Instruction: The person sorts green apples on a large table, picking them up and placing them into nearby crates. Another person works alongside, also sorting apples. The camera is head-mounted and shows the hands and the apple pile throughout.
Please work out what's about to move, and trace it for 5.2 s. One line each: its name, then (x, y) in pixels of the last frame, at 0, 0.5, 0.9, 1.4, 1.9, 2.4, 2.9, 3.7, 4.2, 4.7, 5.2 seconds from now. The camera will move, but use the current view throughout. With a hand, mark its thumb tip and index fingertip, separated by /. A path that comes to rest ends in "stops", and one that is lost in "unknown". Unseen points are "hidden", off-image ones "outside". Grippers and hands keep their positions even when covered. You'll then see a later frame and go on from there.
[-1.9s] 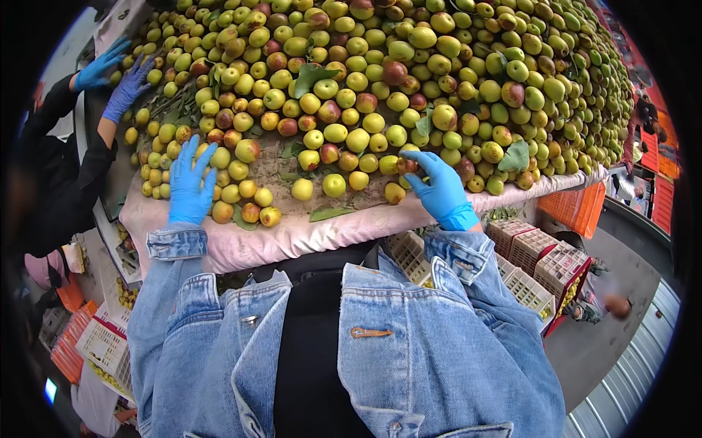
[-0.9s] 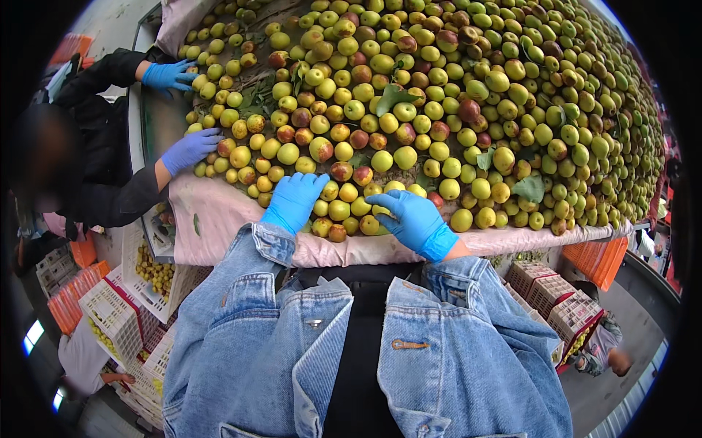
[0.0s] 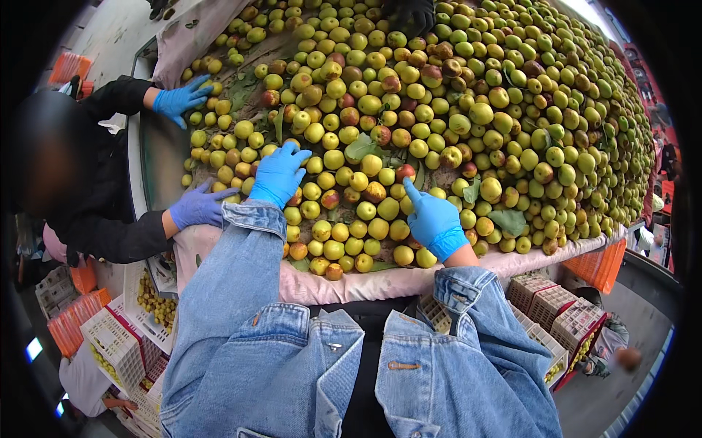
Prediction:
small yellow-brown apple: hidden hidden (499, 254) (493, 260) (494, 261) (494, 262) (495, 259) (496, 258) (495, 258) (495, 245) (328, 296)
red and green apple: hidden hidden hidden hidden hidden hidden hidden (393, 78) (398, 79) (370, 119) hidden
left hand: (299, 168)/(304, 153) (377, 199)/(379, 174) (349, 164)/(363, 134) (400, 106)/(405, 74) (407, 99)/(412, 75) (383, 150)/(392, 128) (306, 173)/(318, 148) (376, 95)/(387, 74) (406, 86)/(398, 68) (349, 105)/(378, 93) (356, 224)/(379, 214)
right hand: (415, 214)/(408, 181) (386, 224)/(394, 199) (484, 256)/(494, 240) (481, 257)/(495, 243) (480, 258)/(493, 244) (480, 259)/(494, 245) (482, 258)/(497, 243) (484, 256)/(497, 243) (483, 255)/(498, 241) (485, 243)/(498, 230) (392, 261)/(383, 237)

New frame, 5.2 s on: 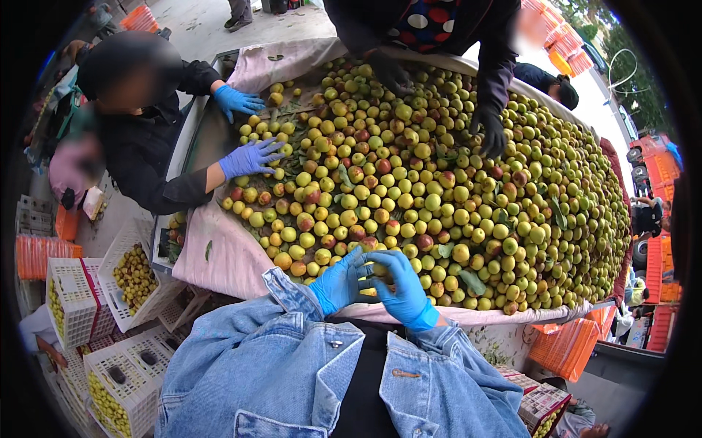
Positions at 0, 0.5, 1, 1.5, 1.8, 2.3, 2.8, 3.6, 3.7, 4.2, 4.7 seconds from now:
small yellow-brown apple: (311, 313) (192, 303) hidden hidden hidden hidden hidden hidden hidden hidden hidden
green leaf: hidden hidden hidden hidden hidden hidden hidden (502, 218) (502, 218) (502, 218) (484, 222)
left hand: (356, 251)/(374, 251) (177, 293)/(184, 286) (211, 251)/(218, 242) (324, 263)/(335, 234) (313, 221)/(318, 195) (315, 229)/(323, 201) (319, 246)/(332, 218) (365, 274)/(381, 244) (390, 289)/(406, 266) (372, 260)/(387, 241) (370, 254)/(393, 240)
right hand: (378, 282)/(376, 259) (368, 282)/(356, 263) (402, 275)/(423, 241) (424, 257)/(429, 237) (441, 260)/(446, 239) (451, 348)/(452, 339) (401, 302)/(397, 263) (415, 300)/(415, 279) (414, 301)/(412, 276) (444, 279)/(457, 247) (466, 248)/(470, 230)

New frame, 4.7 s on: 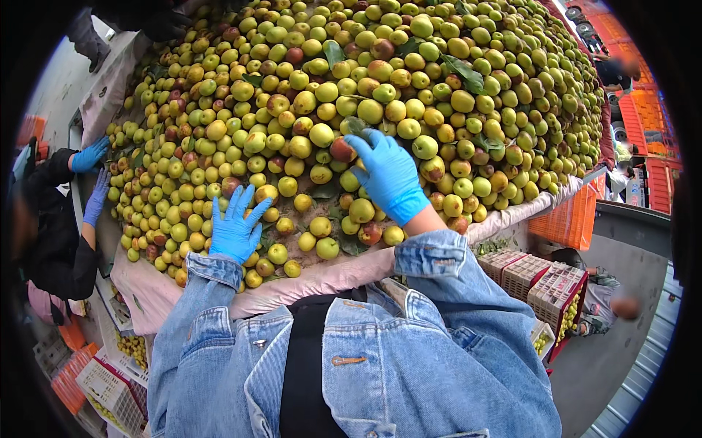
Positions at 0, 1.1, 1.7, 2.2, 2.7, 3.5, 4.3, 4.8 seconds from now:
left hand: (256, 226)/(267, 200) (298, 219)/(307, 190) (218, 258)/(212, 219) (204, 257)/(199, 218) (229, 279)/(233, 242) (210, 223)/(201, 194) (199, 217)/(188, 189) (219, 203)/(216, 189)
right hand: (354, 170)/(346, 147) (363, 238)/(356, 229) (345, 224)/(317, 196) (295, 228)/(258, 217) (269, 267)/(231, 244) (277, 215)/(255, 193) (249, 224)/(247, 187) (252, 164)/(242, 133)

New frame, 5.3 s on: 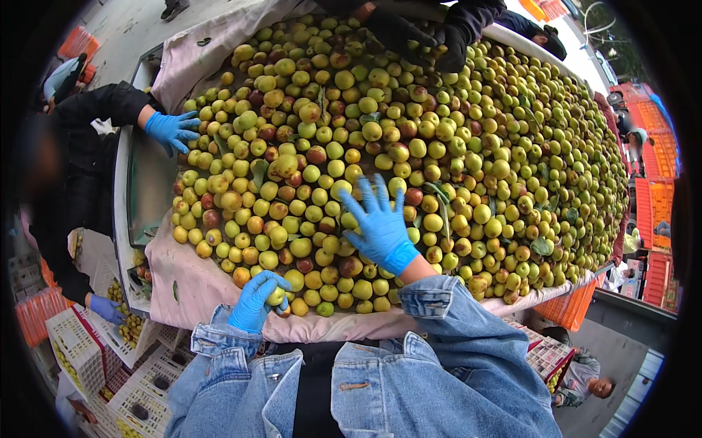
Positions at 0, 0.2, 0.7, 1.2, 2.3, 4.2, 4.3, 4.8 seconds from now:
yellow-green apple: (275, 296) (256, 297) hidden hidden hidden hidden hidden hidden
left hand: (272, 280)/(283, 283) (236, 285)/(254, 280) (109, 331)/(114, 323) (314, 267)/(321, 236) (237, 234)/(238, 211) (325, 233)/(334, 209) (332, 227)/(342, 199) (316, 264)/(329, 251)
right hand: (340, 238)/(334, 200) (335, 238)/(327, 206) (360, 241)/(364, 203) (381, 148)/(387, 132) (385, 230)/(382, 216) (370, 245)/(370, 223) (366, 253)/(363, 232) (412, 188)/(411, 176)

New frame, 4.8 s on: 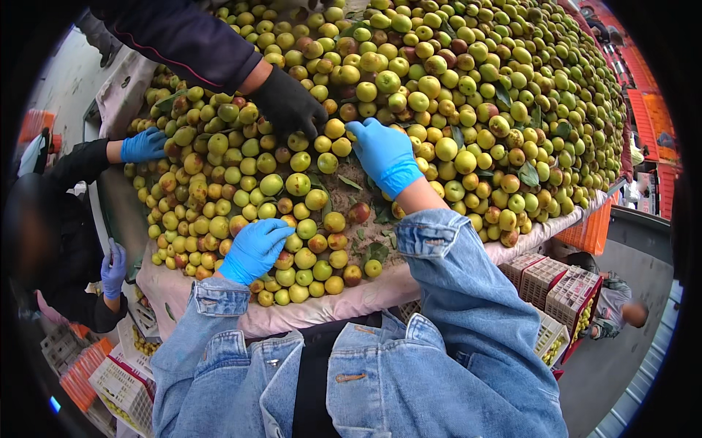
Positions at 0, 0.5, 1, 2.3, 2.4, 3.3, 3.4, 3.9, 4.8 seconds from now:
small yellow apple: hidden (380, 224) (381, 240) (381, 258) (382, 257) hidden hidden hidden hidden
left hand: (282, 248)/(292, 231) (234, 199)/(234, 172) (192, 168)/(193, 154) (240, 143)/(236, 134) (238, 144)/(237, 135) (135, 390)/(143, 376) (131, 386)/(134, 377) (252, 249)/(257, 230) (339, 151)/(352, 137)
right hand: (358, 140)/(353, 128) (373, 231)/(374, 220) (369, 241)/(366, 236) (375, 258)/(367, 246) (371, 259)/(368, 253) (343, 236)/(318, 209) (396, 212)/(388, 173) (391, 267)/(376, 246) (428, 185)/(424, 169)

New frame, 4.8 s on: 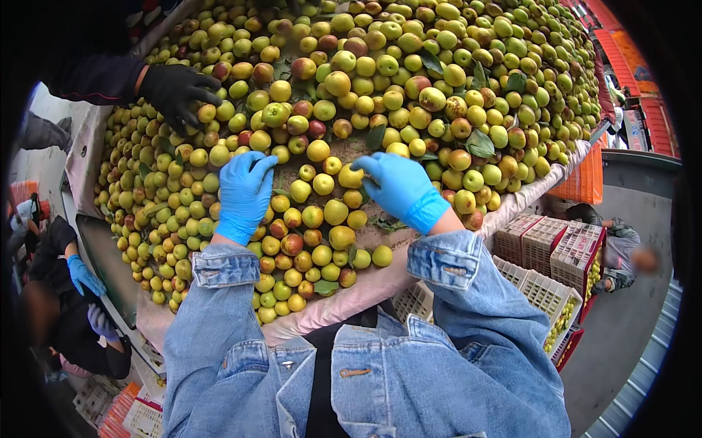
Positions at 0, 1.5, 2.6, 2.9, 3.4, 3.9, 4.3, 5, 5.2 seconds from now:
left hand: (267, 173)/(275, 156) (286, 238)/(288, 227) (279, 211)/(278, 198) (265, 205)/(262, 186) (291, 284)/(295, 249) (226, 250)/(238, 230) (186, 281)/(188, 257) (203, 304)/(203, 290) (232, 305)/(227, 281)
right hand: (367, 182)/(358, 166) (337, 135)/(307, 146) (309, 145)/(318, 105) (285, 215)/(274, 182) (356, 251)/(321, 237) (308, 152)/(286, 136) (327, 240)/(292, 230) (344, 245)/(335, 235) (373, 240)/(370, 230)

